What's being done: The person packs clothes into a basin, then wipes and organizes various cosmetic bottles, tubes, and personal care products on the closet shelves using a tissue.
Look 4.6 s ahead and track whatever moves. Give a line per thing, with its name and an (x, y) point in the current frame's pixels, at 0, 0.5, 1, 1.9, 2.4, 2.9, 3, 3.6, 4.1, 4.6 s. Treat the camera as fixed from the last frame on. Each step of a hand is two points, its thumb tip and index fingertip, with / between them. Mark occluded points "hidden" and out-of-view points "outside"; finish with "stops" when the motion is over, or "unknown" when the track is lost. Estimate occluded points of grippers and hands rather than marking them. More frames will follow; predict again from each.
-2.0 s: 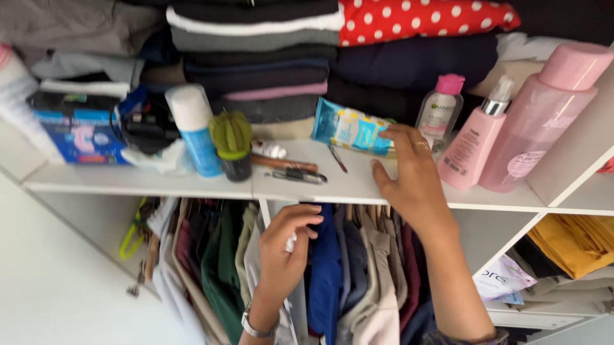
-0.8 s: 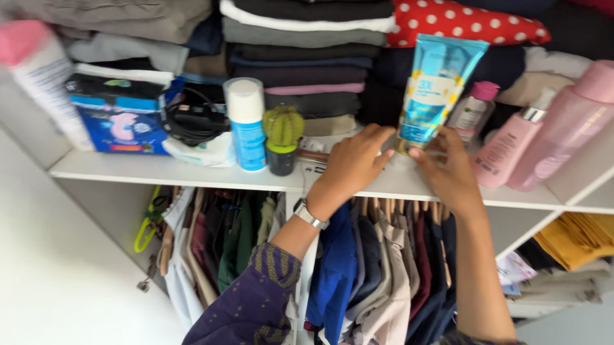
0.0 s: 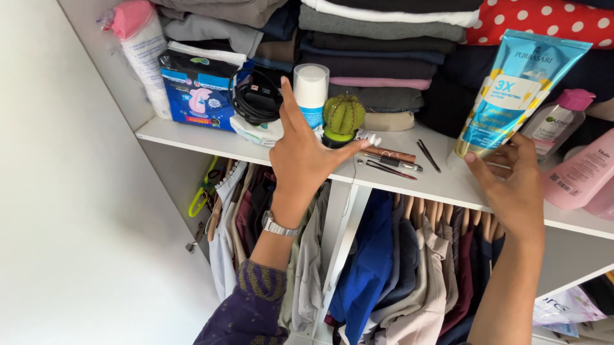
blue lotion tube: (511, 94) (512, 94) (515, 99) (485, 76) stops
small cactus in black pot: (342, 123) (341, 121) (300, 127) (334, 121) (342, 120) (336, 118) (342, 122) (348, 122) (339, 119) (339, 119)
blue bottle with white cap: (311, 98) (308, 97) (278, 88) (315, 89) (316, 93) (307, 93) (310, 100) (311, 94) stops
black charger with coiled cable: (257, 98) (257, 98) (257, 98) (257, 98) (257, 98) (230, 121) (231, 116) (246, 120) (246, 101) (253, 88)
white plastic packet: (255, 131) (255, 131) hidden hidden hidden hidden hidden hidden (238, 121) (231, 121)
left hand: (368, 145)/(281, 80) (359, 139)/(279, 80) (325, 141)/(285, 99) (353, 139)/(291, 77) (359, 143)/(290, 77) (333, 160)/(280, 111) (316, 149)/(286, 118) (317, 135)/(294, 104) (296, 147)/(289, 132) (259, 113)/(200, 65)
right hand: (468, 155)/(502, 134) (472, 156)/(498, 138) (467, 159)/(498, 135) (451, 134)/(475, 127) (497, 122)/(510, 128) (229, 150)/(218, 108) (226, 154)/(222, 110) (238, 134)/(229, 101) (234, 118)/(227, 81) (242, 108)/(227, 72)

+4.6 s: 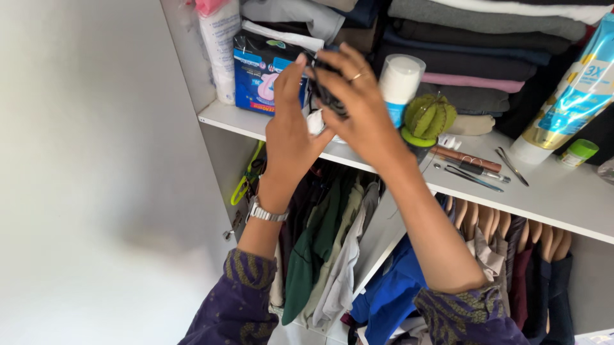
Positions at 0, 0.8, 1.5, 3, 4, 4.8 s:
black charger with coiled cable: (328, 86) (340, 90) (345, 99) stops
white plastic packet: (317, 123) (341, 127) (361, 131) stops
crumpled white tissue: hidden (352, 124) (346, 130) (428, 185) (447, 192) (438, 202)
metal tweezers: (511, 166) (511, 166) (511, 166) (511, 166) (501, 175) (461, 171)
left hand: (340, 115)/(299, 60) (370, 111)/(355, 80) (387, 133)/(362, 73) (450, 169)/(444, 162) (475, 170)/(481, 158) (456, 184)/(461, 175)
right hand: (320, 108)/(316, 69) (406, 125)/(487, 97) (404, 167)/(477, 106) (541, 183)/(545, 174) (525, 186)/(521, 181) (476, 184)/(483, 179)

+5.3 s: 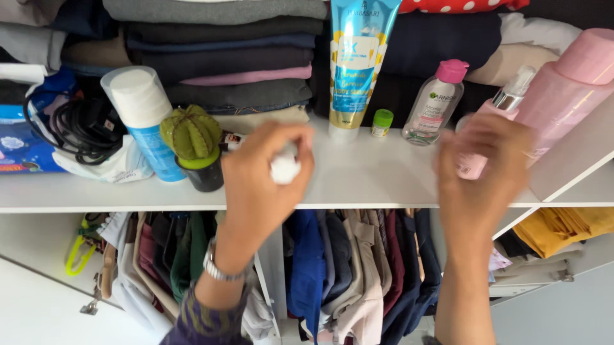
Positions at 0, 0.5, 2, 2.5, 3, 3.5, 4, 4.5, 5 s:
blue lotion tube: (359, 56) (359, 56) (403, 46) (420, 40) (433, 52) stops
crumpled white tissue: (284, 168) (262, 214) (377, 101) (392, 100) (440, 125) (433, 156) (353, 142) (440, 176) (437, 158)
small green-capped bottle: (382, 123) hidden (413, 131) (415, 138) stops
pink spray bottle: (494, 115) (494, 115) (494, 115) (494, 115) (494, 115) (456, 112) (364, 114) (369, 109) (369, 109)
large pink bottle: (561, 96) (561, 96) (561, 96) (561, 96) (561, 96) (577, 118) (544, 112) (484, 109) (485, 101)
purple bottle with white cap: hidden hidden hidden hidden hidden (501, 134) (501, 134) (501, 134) (548, 119)
left hand: (307, 149)/(307, 137) (289, 184)/(290, 175) (393, 116)/(358, 78) (411, 117)/(379, 83) (476, 132)/(448, 96) (471, 158)/(438, 116) (387, 144)/(351, 124) (486, 171)/(451, 112) (478, 174)/(444, 91)
right hand: (438, 132)/(470, 121) (343, 111)/(374, 98) (410, 139)/(413, 118) (542, 163)/(564, 155) (568, 111)/outside (531, 132)/(604, 97) (485, 168)/(529, 125) (446, 190)/(493, 138) (483, 109)/(488, 107)

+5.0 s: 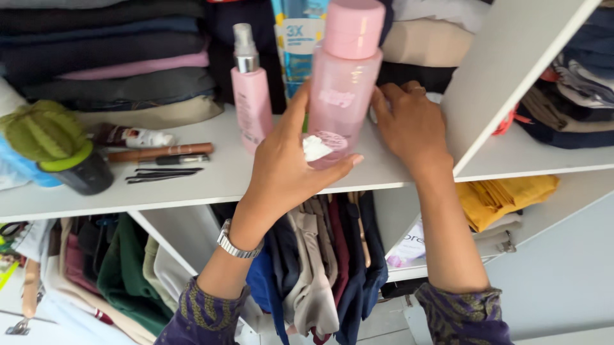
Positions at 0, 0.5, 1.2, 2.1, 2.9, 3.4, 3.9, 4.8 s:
crumpled white tissue: (315, 148) (282, 143) (272, 152) (234, 189) (288, 171) stops
large pink bottle: (343, 84) (352, 89) (331, 98) (398, 90) (394, 50) (389, 37) (389, 37) (381, 58)
clear Garnier bottle with pink cap: (339, 79) (339, 79) (339, 79) (339, 79) (339, 79) (357, 94) (352, 119) (349, 128)
purple bottle with white cap: (432, 99) (408, 105) (398, 142) (260, 160) (311, 143) (307, 138) (304, 137) (304, 145)
left hand: (358, 160)/(308, 77) (301, 143)/(312, 107) (294, 146)/(292, 113) (280, 190)/(260, 154) (330, 168)/(313, 138) (328, 167)/(308, 136) (326, 164)/(305, 135) (325, 168)/(305, 142)
right hand: (375, 94)/(383, 92) (388, 143)/(400, 128) (361, 175)/(408, 152) (351, 148)/(407, 112) (360, 98)/(384, 76) (349, 102)/(373, 68) (350, 101)/(385, 64) (373, 132)/(389, 102)

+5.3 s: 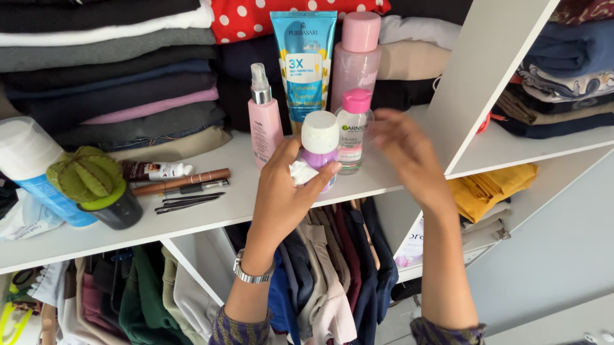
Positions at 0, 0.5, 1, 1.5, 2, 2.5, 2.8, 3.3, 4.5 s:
crumpled white tissue: (302, 172) (329, 162) (332, 144) (325, 147) (324, 147) (324, 147) (322, 147) (333, 140) (297, 167)
clear Garnier bottle with pink cap: (352, 130) (390, 116) (376, 118) (376, 118) (376, 118) (376, 118) (376, 118) (401, 118) (391, 122)
purple bottle with white cap: (319, 146) (346, 135) (340, 121) (338, 124) (336, 124) (337, 123) (336, 123) (343, 121) (350, 127)
left hand: (339, 166)/(317, 145) (362, 158)/(333, 124) (352, 140)/(328, 121) (351, 144)/(330, 128) (351, 142)/(326, 125) (351, 142)/(327, 124) (350, 142)/(327, 126) (358, 137)/(331, 120) (331, 150)/(309, 126)
right hand: (387, 138)/(386, 110) (381, 143)/(408, 120) (398, 129)/(401, 89) (385, 61)/(373, 63) (367, 68)/(385, 29) (369, 67)/(388, 20) (437, 76)/(413, 57) (383, 143)/(414, 122) (346, 113)/(365, 81)

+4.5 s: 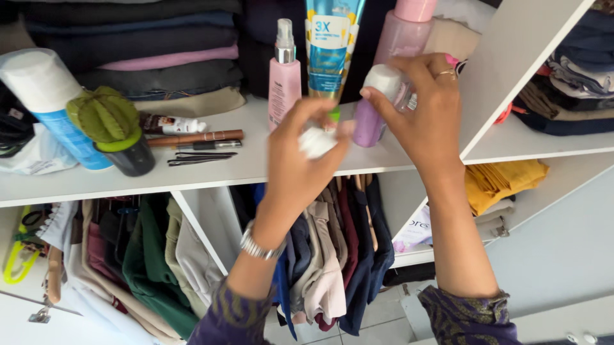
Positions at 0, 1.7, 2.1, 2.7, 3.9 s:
blue lotion tube: (331, 38) (352, 34) (347, 33) stops
crumpled white tissue: (317, 142) (290, 115) (309, 124) (318, 76) (303, 115)
pink spray bottle: (284, 84) (295, 86) (313, 91) (335, 59) (326, 109)
left hand: (353, 128)/(334, 101) (317, 111)/(288, 97) (335, 117)/(309, 88) (364, 84)/(320, 61) (334, 122)/(318, 96)
right hand: (370, 94)/(394, 61) outside (397, 78)/(401, 68) (396, 120)/(401, 111) (314, 161)/(339, 146)

